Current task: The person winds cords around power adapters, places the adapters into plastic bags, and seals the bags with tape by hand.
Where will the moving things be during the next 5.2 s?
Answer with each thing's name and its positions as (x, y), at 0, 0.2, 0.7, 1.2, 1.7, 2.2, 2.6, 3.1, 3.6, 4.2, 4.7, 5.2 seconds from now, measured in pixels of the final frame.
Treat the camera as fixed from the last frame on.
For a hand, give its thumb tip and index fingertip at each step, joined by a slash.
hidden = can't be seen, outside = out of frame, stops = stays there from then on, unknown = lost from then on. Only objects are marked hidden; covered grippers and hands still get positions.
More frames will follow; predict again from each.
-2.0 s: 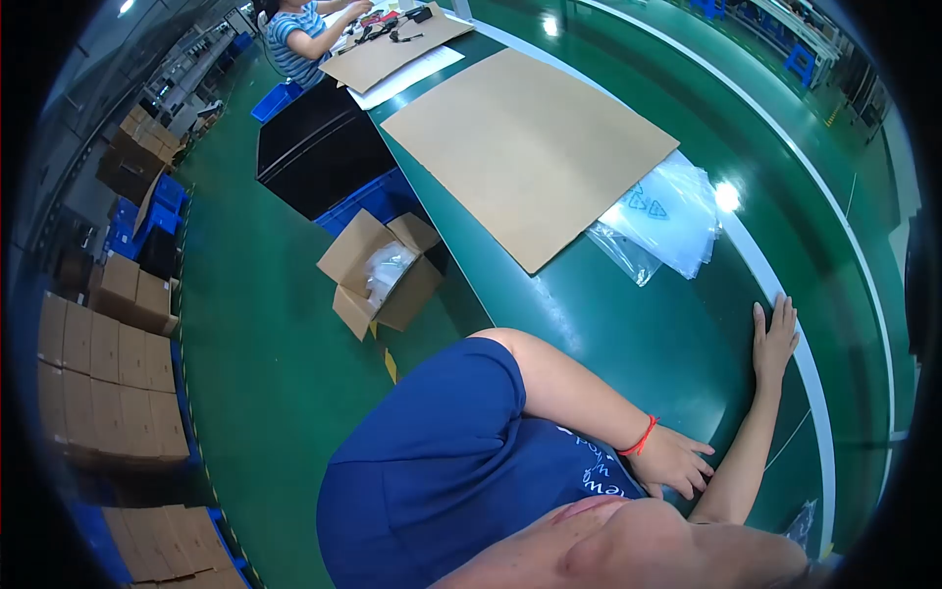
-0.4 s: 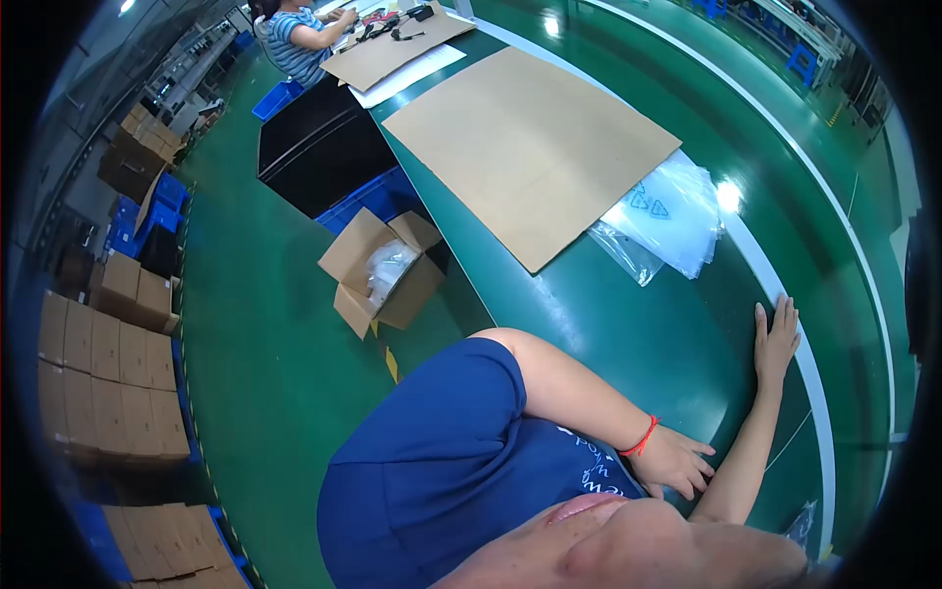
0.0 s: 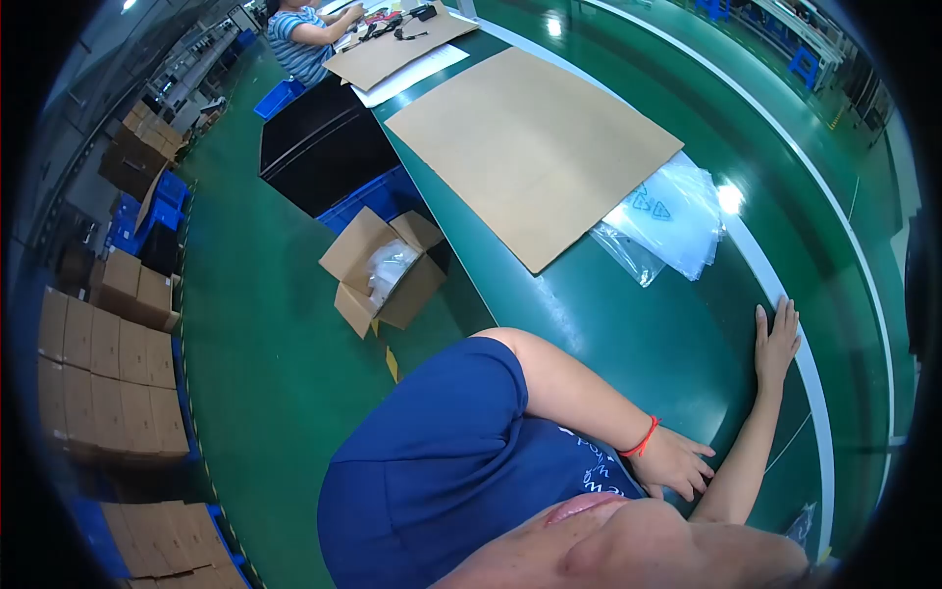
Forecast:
black power adapter in clear plastic bag: (799, 527) (799, 527) (799, 527) (799, 527) (799, 527) (799, 527) (790, 537) (811, 514) (794, 502) (797, 490) (784, 511) (782, 505)
left hand: (653, 507)/(688, 501) (653, 507)/(688, 502) (652, 508)/(687, 502) (657, 499)/(695, 494) (664, 498)/(697, 499) (716, 509)/(735, 499) (786, 542)/(811, 521) (805, 524)/(811, 515) (794, 515)/(798, 511) (804, 507)/(804, 504) (789, 525)/(791, 520) (783, 524)/(783, 522)

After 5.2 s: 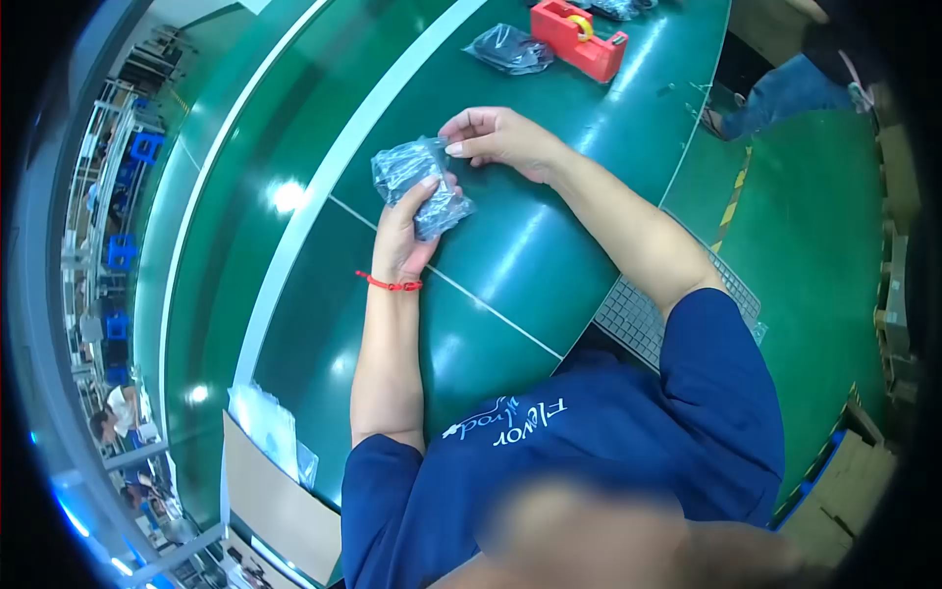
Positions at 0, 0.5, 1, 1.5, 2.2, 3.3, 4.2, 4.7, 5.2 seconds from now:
black power adapter in clear plastic bag: (419, 186) (418, 186) (420, 186) (426, 189) (432, 192) (417, 194) (653, 17) hidden hidden
black power adapter in clear plastic bag: (509, 50) (509, 50) (509, 50) (509, 50) (509, 50) (509, 50) (509, 50) (491, 44) (442, 70)
strip of clear tape: hidden hidden (644, 53) (655, 64) (457, 184) hidden hidden hidden hidden
left hand: (432, 181)/(438, 164) (425, 177)/(432, 166) (419, 176)/(431, 166) (442, 186)/(442, 168) (436, 183)/(449, 170) (372, 180)/(439, 164) (464, 178)/(465, 164) (468, 201)/(455, 178) (450, 184)/(417, 151)
right hand: (455, 137)/(449, 134) (591, 25)/(603, 35) (649, 56)/(649, 70) (653, 63)/(645, 70) (464, 183)/(481, 187) (433, 186)/(431, 164) (671, 10)/(689, 25) (484, 61)/(487, 16) (451, 78)/(422, 24)

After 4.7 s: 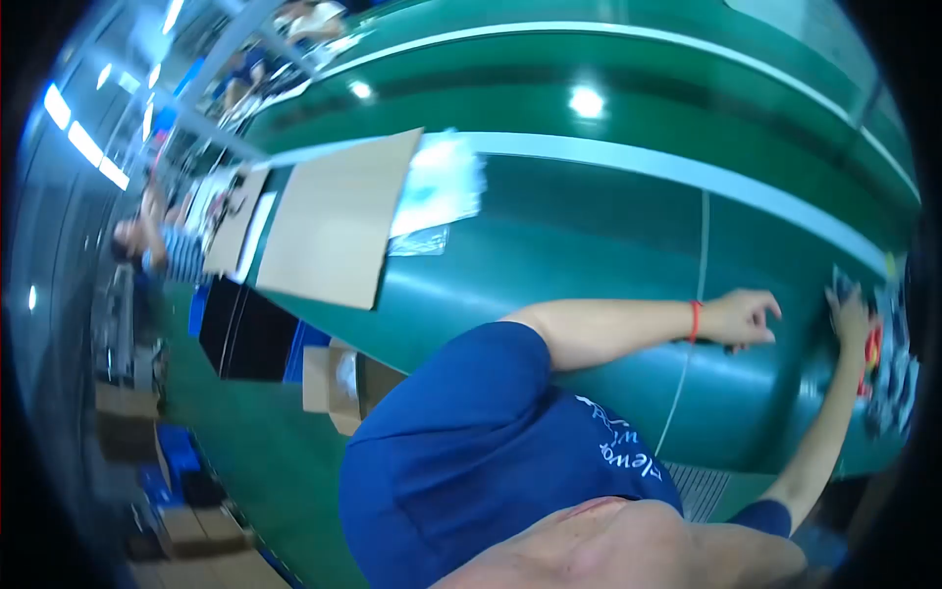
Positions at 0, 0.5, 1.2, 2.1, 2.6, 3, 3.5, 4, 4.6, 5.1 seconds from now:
black power adapter in clear plastic bag: (845, 292) (828, 267) (769, 243) (778, 258) (778, 268) (778, 273) (786, 297) (781, 311) (791, 306) (788, 310)
strip of clear tape: hidden hidden hidden hidden hidden hidden (849, 407) (798, 373) (789, 335) hidden
left hand: (767, 341)/(773, 319) (778, 323)/(786, 281) (763, 242)/(766, 224) (776, 273)/(779, 249) (774, 279)/(774, 259) (773, 284)/(775, 265) (779, 307)/(781, 292) (776, 328)/(781, 301) (792, 297)/(796, 298) (778, 274)/(787, 311)
right hand: (833, 291)/(861, 278) (822, 275)/(855, 241) (769, 258)/(796, 215) (787, 273)/(782, 271) (883, 354)/(877, 369) (880, 367)/(872, 375) (853, 409)/(847, 417) (819, 368)/(810, 380) (794, 335)/(786, 334) (789, 327)/(786, 327)

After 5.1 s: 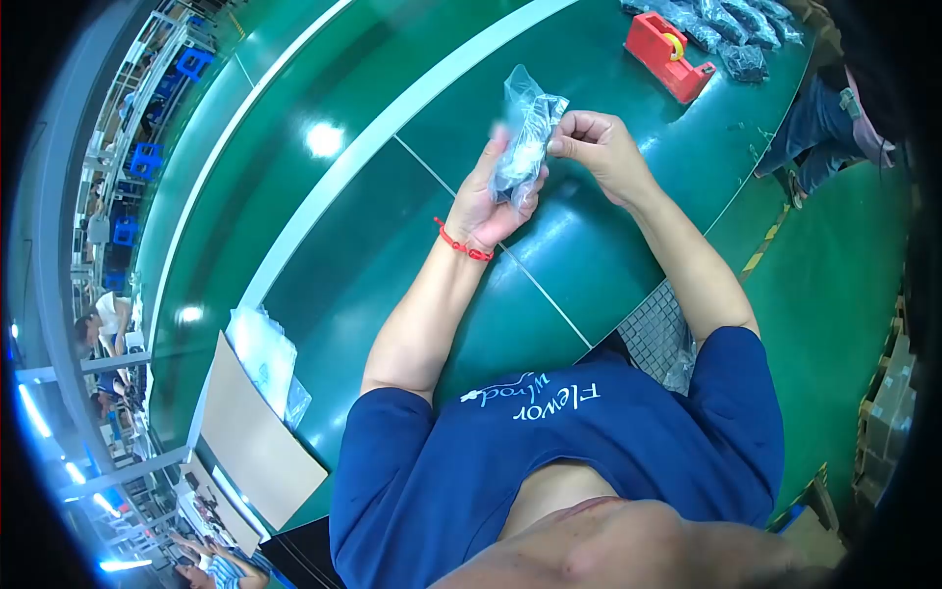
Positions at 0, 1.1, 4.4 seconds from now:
black power adapter in clear plastic bag: (525, 137) (737, 90) hidden
left hand: (484, 126)/(532, 135) (577, 200)/(619, 167) outside
right hand: (548, 144)/(549, 145) (745, 87)/(744, 83) (759, 91)/(754, 82)

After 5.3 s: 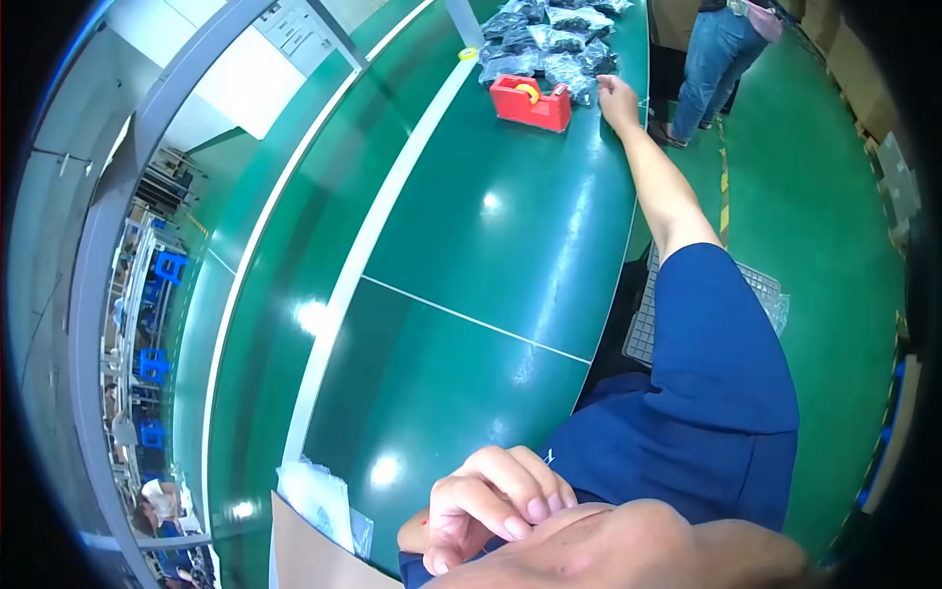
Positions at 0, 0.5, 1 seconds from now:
left hand: (428, 557)/(509, 537) (466, 538)/(498, 529) (466, 550)/(505, 541)

